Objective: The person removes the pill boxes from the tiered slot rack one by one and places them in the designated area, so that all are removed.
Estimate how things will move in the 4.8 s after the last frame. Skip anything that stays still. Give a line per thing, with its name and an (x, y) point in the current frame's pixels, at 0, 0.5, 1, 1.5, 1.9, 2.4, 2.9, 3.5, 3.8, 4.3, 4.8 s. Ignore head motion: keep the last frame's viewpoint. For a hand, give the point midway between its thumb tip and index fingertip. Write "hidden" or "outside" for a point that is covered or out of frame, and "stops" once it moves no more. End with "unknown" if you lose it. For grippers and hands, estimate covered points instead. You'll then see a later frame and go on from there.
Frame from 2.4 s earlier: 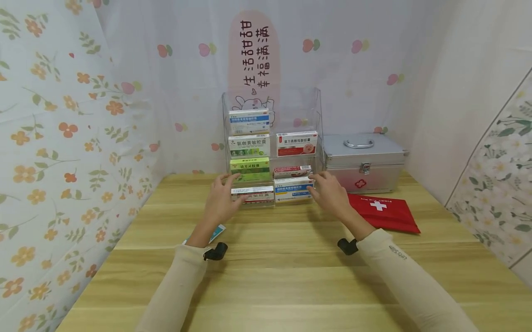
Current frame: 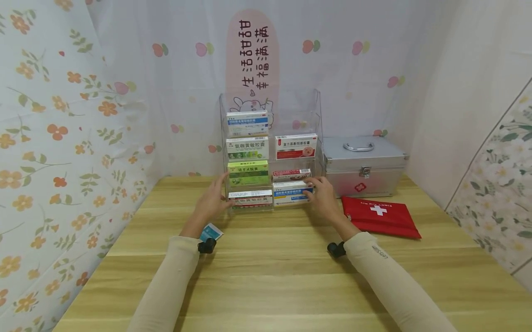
white, blue and yellow pill box: (293, 192) (292, 192) (292, 192) (293, 187) (297, 181) (306, 183) (311, 195) (313, 207) (314, 211) stops
right hand: (307, 187) (307, 187) (307, 186) (309, 182) (316, 178) (326, 179) (331, 188) (332, 199) stops

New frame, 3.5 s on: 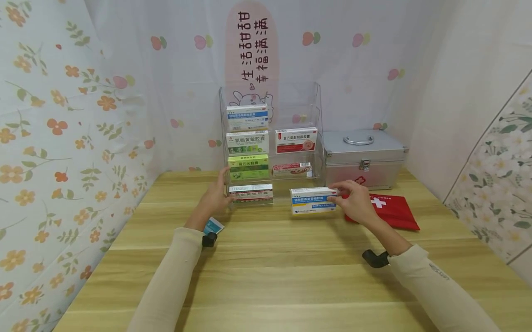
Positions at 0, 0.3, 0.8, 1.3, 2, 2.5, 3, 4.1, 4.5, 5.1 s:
white, blue and yellow pill box: (313, 201) (314, 205) (315, 207) (314, 206) (313, 208) (312, 209) (312, 209) (309, 212) stops
right hand: (332, 193) (333, 197) (332, 198) (332, 196) (331, 195) (328, 198) (330, 198) (326, 202) stops

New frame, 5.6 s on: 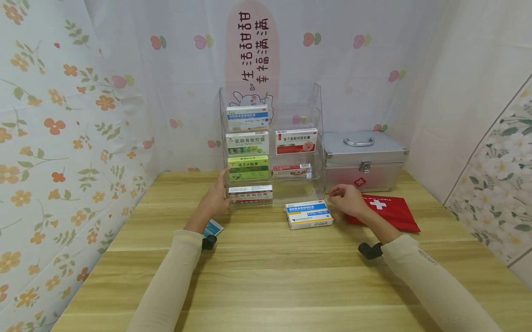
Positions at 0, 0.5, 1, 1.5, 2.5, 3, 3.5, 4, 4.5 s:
white, magenta and green pill box: (250, 194) (250, 194) (250, 194) (250, 194) (250, 194) (251, 194) (251, 193) (254, 184) (259, 186)
right hand: (332, 197) (324, 189) (302, 187) (282, 189) (267, 193) (268, 193) (268, 191) (273, 184) (280, 183)

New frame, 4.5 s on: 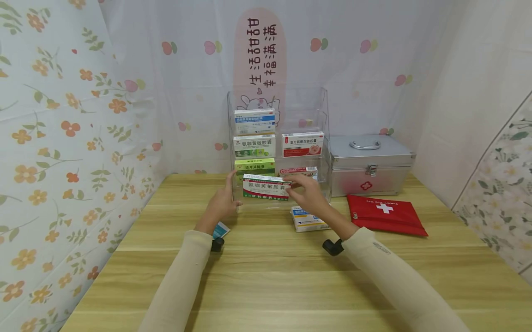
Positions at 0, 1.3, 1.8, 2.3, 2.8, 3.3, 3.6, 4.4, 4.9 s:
white, magenta and green pill box: (266, 188) (270, 213) (271, 214) (268, 215) (266, 215) (264, 216) stops
right hand: (286, 185) (289, 204) (289, 205) (287, 211) (285, 211) (282, 213) stops

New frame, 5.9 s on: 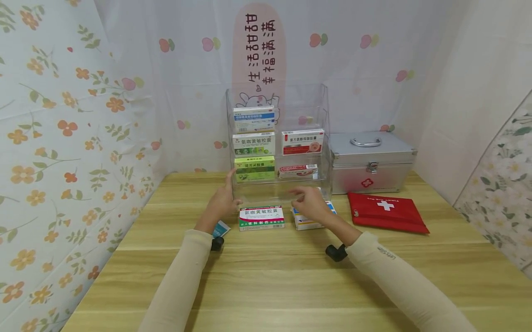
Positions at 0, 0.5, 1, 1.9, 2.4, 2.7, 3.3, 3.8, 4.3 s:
right hand: (293, 197) (305, 190) (310, 182) (309, 175) (307, 173) (308, 172) (309, 168) (308, 165) (308, 164)

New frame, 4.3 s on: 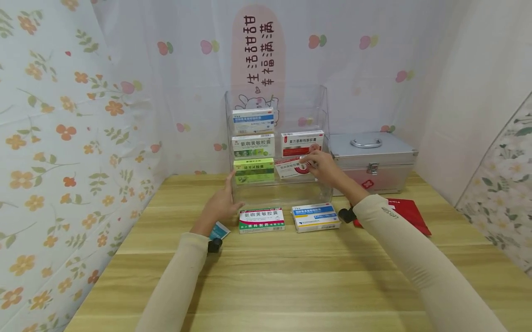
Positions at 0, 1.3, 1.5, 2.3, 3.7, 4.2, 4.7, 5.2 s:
white pill box with red swirl: (294, 168) (295, 165) (299, 165) (301, 177) (290, 206) (287, 216) (285, 228) (281, 231)
right hand: (308, 165) (309, 162) (312, 163) (316, 173) (304, 202) (300, 212) (298, 222) (296, 227)

